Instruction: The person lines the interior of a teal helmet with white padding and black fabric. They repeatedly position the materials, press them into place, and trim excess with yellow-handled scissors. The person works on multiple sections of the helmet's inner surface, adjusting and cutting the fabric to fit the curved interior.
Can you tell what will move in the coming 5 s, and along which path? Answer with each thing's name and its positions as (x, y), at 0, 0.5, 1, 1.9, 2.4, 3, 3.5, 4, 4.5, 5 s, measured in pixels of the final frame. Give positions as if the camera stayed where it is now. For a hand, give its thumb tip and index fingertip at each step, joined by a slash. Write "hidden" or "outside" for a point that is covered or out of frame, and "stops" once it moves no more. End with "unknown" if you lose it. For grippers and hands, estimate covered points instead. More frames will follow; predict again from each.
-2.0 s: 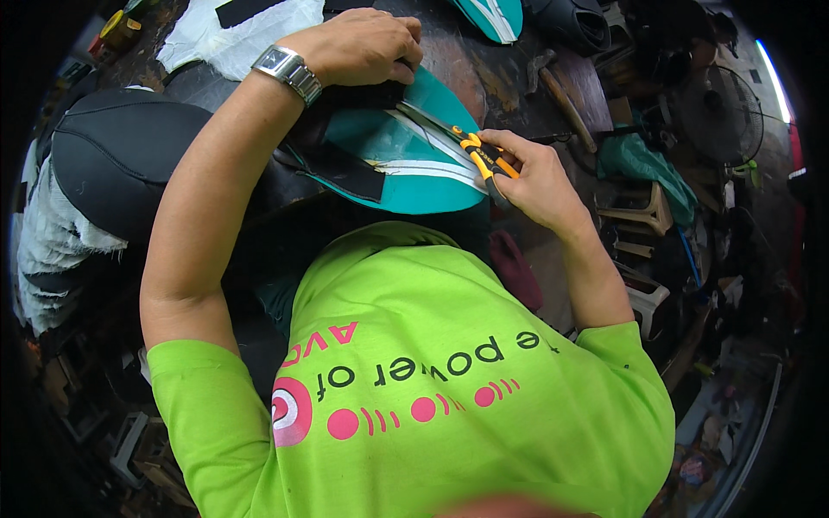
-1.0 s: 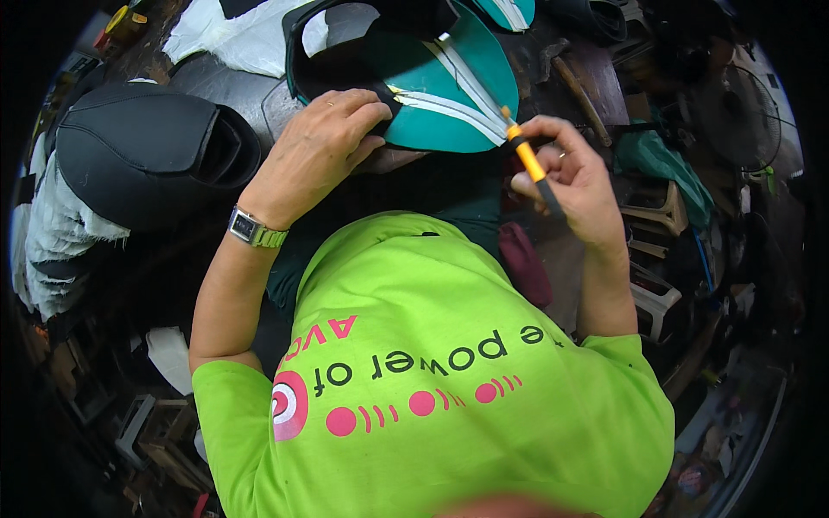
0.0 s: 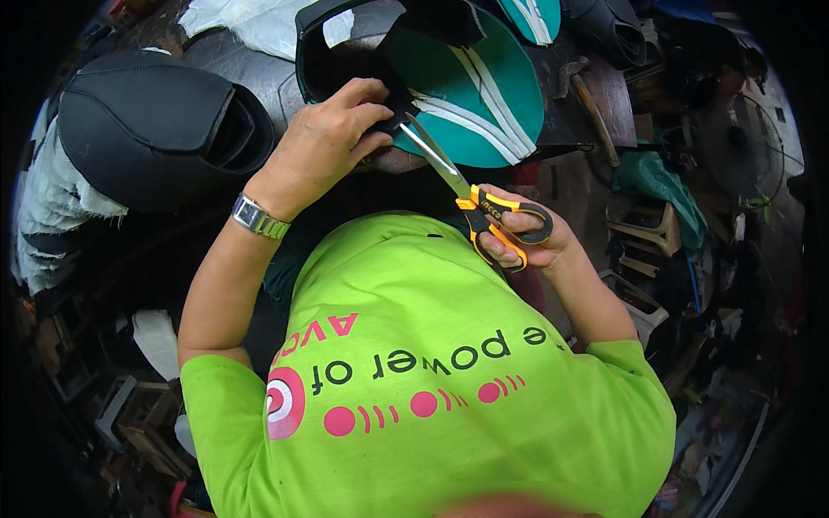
yellow-handled scissors: (471, 198) (480, 198) (485, 184) (479, 170) (534, 86) (523, 66) stops
black shell with teal, white-striped interior: (417, 80) (415, 81) (418, 85) (413, 86) (428, 112) (423, 102) (418, 75) stops
white lining with black fabric patch: (269, 23) (269, 23) (269, 23) (269, 23) (269, 23) (269, 23) outside (424, 139) (450, 178) (444, 162)
left hand: (381, 136)/(383, 109) (379, 111)/(383, 91) (383, 117)/(390, 95) (372, 133)/(378, 118) (371, 135)/(378, 121) (373, 116)/(375, 94) (351, 109)/(310, 59) (371, 137)/(371, 114) (425, 203)/(414, 113) (387, 185)/(373, 120)
right hand: (505, 213)/(466, 195) (505, 216)/(477, 197) (525, 201)/(486, 187) (504, 193)/(486, 175) (533, 125)/(546, 94) outside outside (504, 124)/(497, 75) (497, 161)/(501, 146) (500, 156)/(495, 144)

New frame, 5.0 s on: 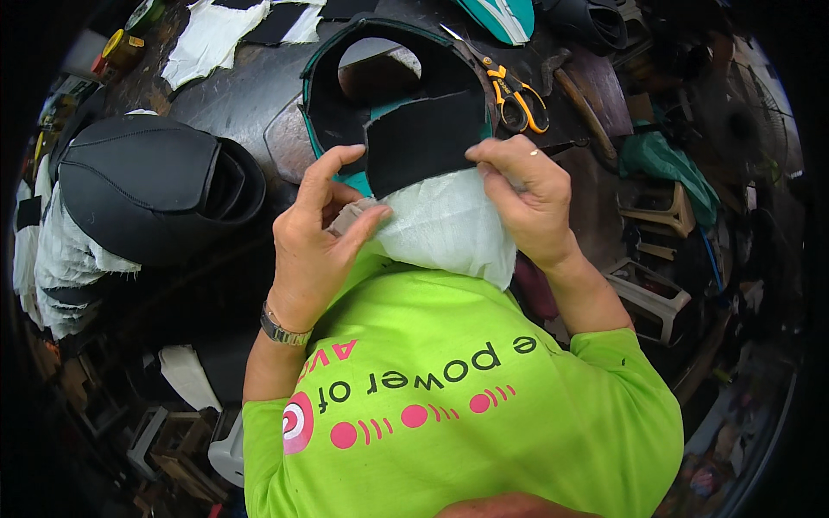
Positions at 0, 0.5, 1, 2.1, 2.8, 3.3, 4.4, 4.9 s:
black shell with teal, white-striped interior: (382, 101) (382, 101) (382, 101) (395, 111) (399, 116) (404, 110) (282, 189) (287, 140)
white lining with black fabric patch: (433, 184) (421, 178) (410, 150) (412, 151) (416, 149) (434, 153) (319, 321) (377, 216)
left hand: (380, 215)/(355, 155) (369, 212)/(377, 188) (361, 155)/(368, 137) (356, 158)/(369, 138) (364, 158)/(375, 131) (410, 148)/(421, 105) (241, 148)/(296, 78) (363, 127)/(346, 76)
right hand: (486, 170)/(480, 160) (476, 165)/(458, 149) (456, 133)/(441, 117) (452, 128)/(439, 113) (449, 127)/(439, 113) (463, 119)/(477, 82) (332, 265)/(288, 219) (383, 183)/(368, 94)

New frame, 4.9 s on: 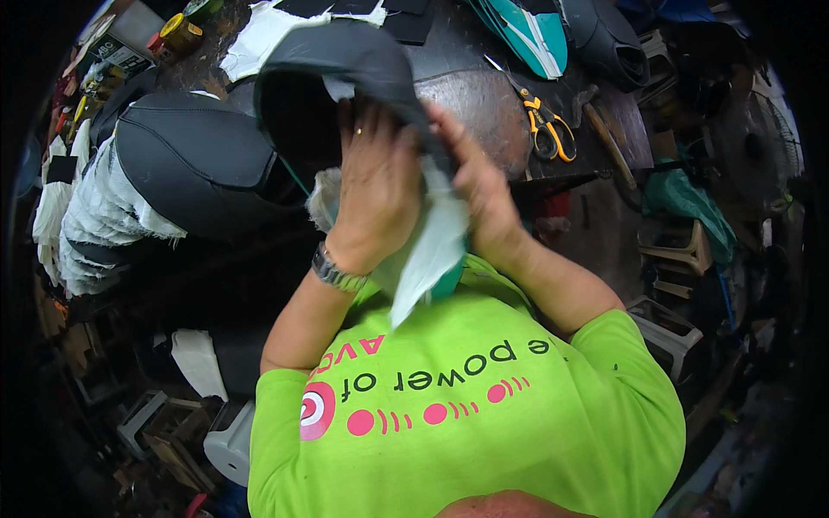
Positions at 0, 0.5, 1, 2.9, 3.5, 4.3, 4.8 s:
black shell with teal, white-striped interior: (363, 136) (403, 139) (403, 138) (400, 138) (402, 140) (462, 123) (449, 115)
white lining with black fabric patch: (421, 220) (428, 181) (432, 177) (442, 173) (438, 173) (488, 157) (499, 123)
left hand: (418, 139)/(403, 93) (435, 180)/(436, 138) (433, 190)/(441, 140) (443, 184)/(450, 129) (444, 188)/(448, 134) (429, 204)/(438, 152) (421, 183)/(424, 155)
right hand: (436, 187)/(425, 111) (494, 155)/(457, 110) (486, 142)/(475, 132) (476, 142)/(485, 140) (502, 136)/(478, 108) (495, 84)/(500, 63) (442, 195)/(451, 122)

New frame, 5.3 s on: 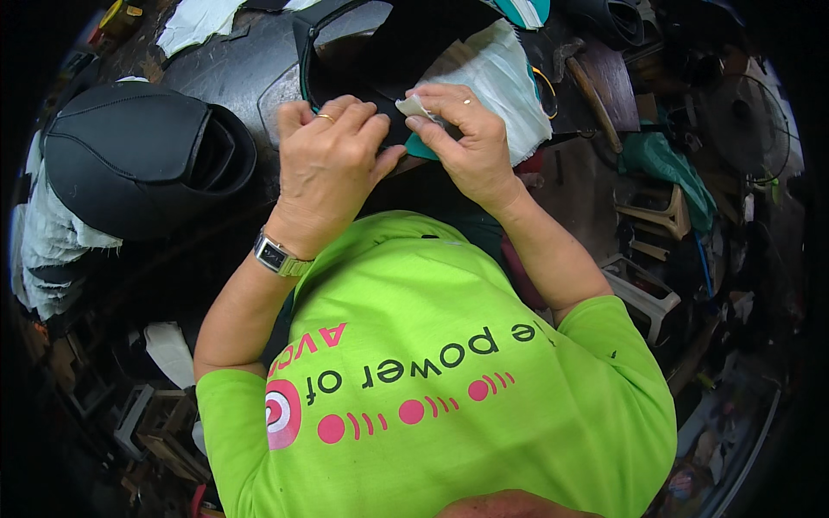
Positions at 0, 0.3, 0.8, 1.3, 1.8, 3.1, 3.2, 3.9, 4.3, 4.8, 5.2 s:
black shell with teal, white-striped interior: (407, 70) (410, 72) (403, 84) (405, 83) (405, 79) (405, 82) (403, 79) (424, 74) (423, 71) (412, 79) (411, 98)
white lining with black fabric patch: (466, 70) (469, 69) (464, 75) (467, 75) (464, 69) (451, 82) (454, 83) (463, 86) (480, 74) (448, 89) (422, 132)
wooden-handled hammer: (589, 93) (589, 93) (589, 93) (589, 93) (589, 93) (589, 93) (589, 93) (628, 91) (448, 102) (511, 125) (423, 96)
left hand: (390, 145)/(382, 125) (389, 147)/(387, 140) (357, 101)/(348, 94) (370, 111)/(364, 102) (380, 134)/(372, 103) (290, 44)/(252, 13) (296, 35)/(271, 11) (337, 52)/(331, 11) (338, 51)/(333, 5) (337, 47)/(344, 9) (348, 27)/(354, 4)
right hand: (415, 125)/(412, 97) (421, 114)/(419, 97) (411, 134)/(405, 121) (402, 149)/(393, 131) (417, 138)/(404, 113) (375, 202)/(338, 137) (385, 215)/(349, 148) (616, 130)/(607, 74) (443, 144)/(435, 94) (515, 155)/(516, 104) (423, 126)/(413, 82)

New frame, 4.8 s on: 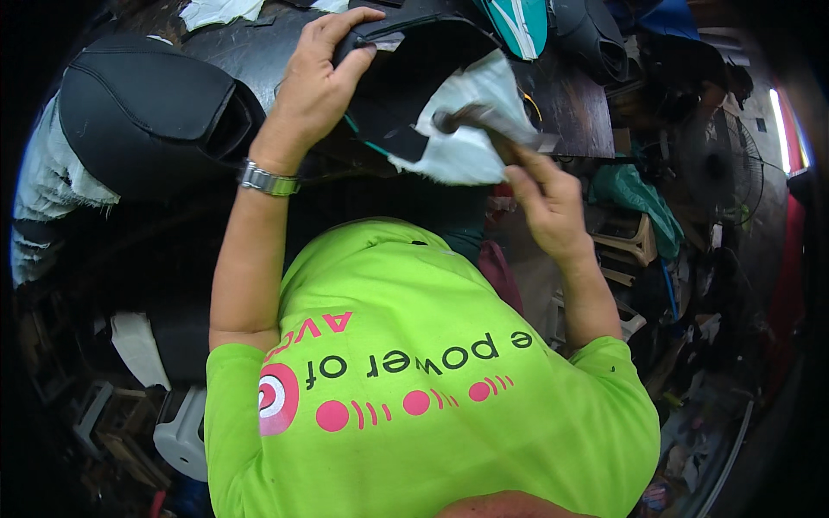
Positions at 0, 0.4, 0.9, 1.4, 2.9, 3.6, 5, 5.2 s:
black shell with teal, white-striped interior: (422, 91) (416, 110) (421, 107) (398, 103) (406, 115) (406, 124) (405, 122) (414, 123)
white lining with black fabric patch: (453, 104) (420, 142) (417, 138) (393, 135) (390, 145) (390, 157) (399, 149) (412, 148)
wooden-handled hammer: (503, 142) (425, 109) (440, 83) (446, 52) (528, 139) (429, 135) (445, 114) (461, 120)
left hand: (361, 51)/(373, 17) (372, 35)/(378, 15) (398, 8)/(389, 10) (386, 17)/(390, 6) (441, 20)/(424, 9) (426, 15)/(426, 11) (392, 17)/(389, 21) (406, 18)/(393, 15)
right hand: (506, 168)/(511, 123) (424, 135)/(421, 94) (435, 103)/(435, 62) (438, 93)/(433, 52) (520, 167)/(530, 128) (430, 160)/(425, 114) (443, 143)/(442, 101) (459, 135)/(462, 95)

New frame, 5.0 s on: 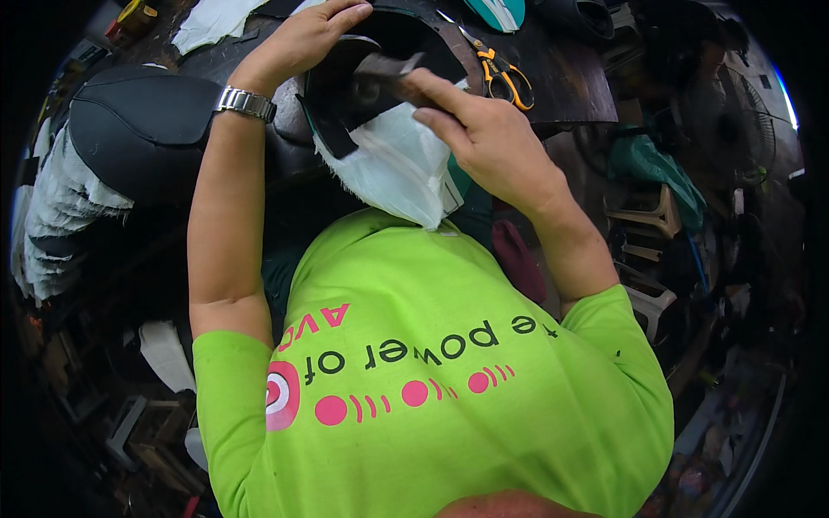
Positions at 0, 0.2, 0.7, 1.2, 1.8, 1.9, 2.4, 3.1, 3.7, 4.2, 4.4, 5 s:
yellow-handled scissors: (487, 58) (487, 58) (487, 58) (487, 58) (487, 58) (487, 58) (487, 58) (487, 58) (487, 58) (490, 57) (488, 59) (555, 83)
black shell with teal, white-striped interior: (383, 106) (392, 106) (364, 49) (347, 79) (367, 63) (431, 5) outside stops
white lining with black fabric patch: (389, 135) (400, 132) (366, 77) (259, 83) (255, 70) hidden hidden hidden hidden hidden hidden hidden
wooden-handled hammer: (414, 91) (435, 95) (470, 58) (465, 50) (492, 51) stops
black shell with teal, white-striped interior: (497, 12) (497, 12) (497, 12) (497, 12) (497, 12) (497, 12) (497, 12) (497, 12) outside (390, 58) (391, 70) (396, 91)
left hand: (359, 14)/(360, 18) (370, 13)/(363, 13) outside (410, 177)/(441, 159) (345, 189)/(345, 180) (343, 183)/(341, 177) (356, 180)/(367, 165) (360, 172)/(368, 156) (356, 170)/(367, 155) (346, 117)/(365, 88) (355, 138)/(376, 107) (391, 136)/(435, 112)
right hand: (416, 118)/(411, 80) (436, 110)/(433, 73) (472, 86)/(468, 64) (475, 68)/(478, 43) (414, 142)/(415, 113) (494, 90)/(505, 61) (584, 50)/(598, 35) (472, 29)/outside (512, 21)/(503, 5) (512, 74)/(509, 62) (504, 82)/(503, 67) (562, 117)/(560, 86)

